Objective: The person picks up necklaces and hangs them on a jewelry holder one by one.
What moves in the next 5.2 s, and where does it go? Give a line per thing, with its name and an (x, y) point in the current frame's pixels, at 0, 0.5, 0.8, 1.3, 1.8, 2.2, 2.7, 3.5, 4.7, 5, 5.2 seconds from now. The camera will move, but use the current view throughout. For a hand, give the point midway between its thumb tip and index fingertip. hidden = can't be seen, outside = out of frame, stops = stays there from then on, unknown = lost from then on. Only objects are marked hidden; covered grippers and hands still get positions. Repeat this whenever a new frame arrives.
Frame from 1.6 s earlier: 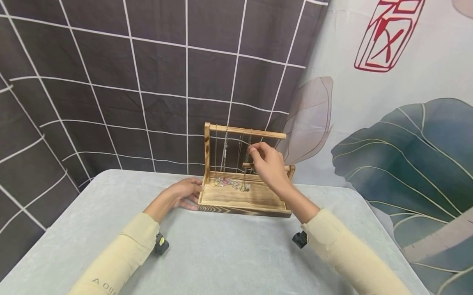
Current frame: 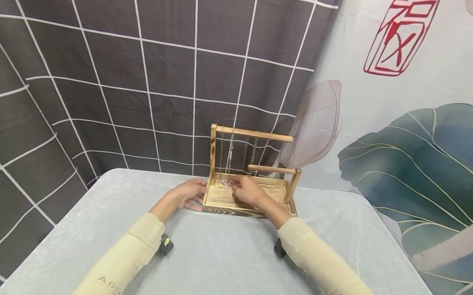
pastel beaded necklace: (227, 184) (229, 186) (228, 194) (229, 195) (225, 193) (233, 193) (241, 196) (248, 188) (284, 171) (293, 163) (298, 158)
right hand: (233, 183) (238, 188) (239, 195) (232, 190) (233, 190) (234, 188) (238, 184) (246, 170) (275, 147) (286, 139) (293, 134)

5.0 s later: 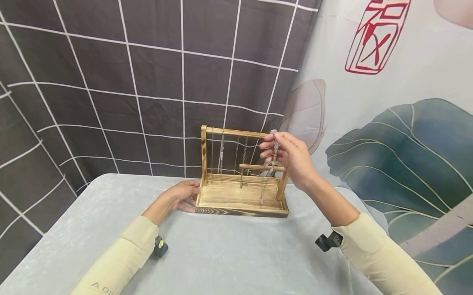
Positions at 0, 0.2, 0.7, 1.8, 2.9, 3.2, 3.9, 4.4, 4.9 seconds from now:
pastel beaded necklace: (273, 157) (279, 152) (292, 138) (302, 114) (282, 139) (275, 143) (262, 151) (259, 155) (255, 155)
right hand: (274, 137) (280, 132) (296, 115) (310, 83) (287, 113) (281, 119) (263, 130) (259, 139) (258, 147)

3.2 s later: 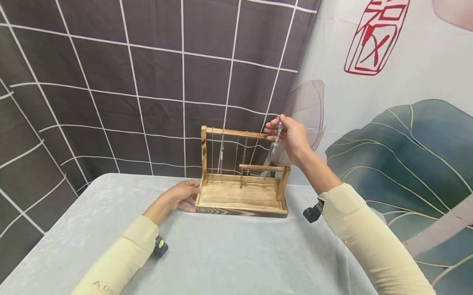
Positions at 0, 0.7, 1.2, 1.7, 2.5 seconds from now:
pastel beaded necklace: (275, 143) (262, 151) (258, 155) stops
right hand: (280, 119) (263, 130) (259, 139) (257, 147) (258, 156)

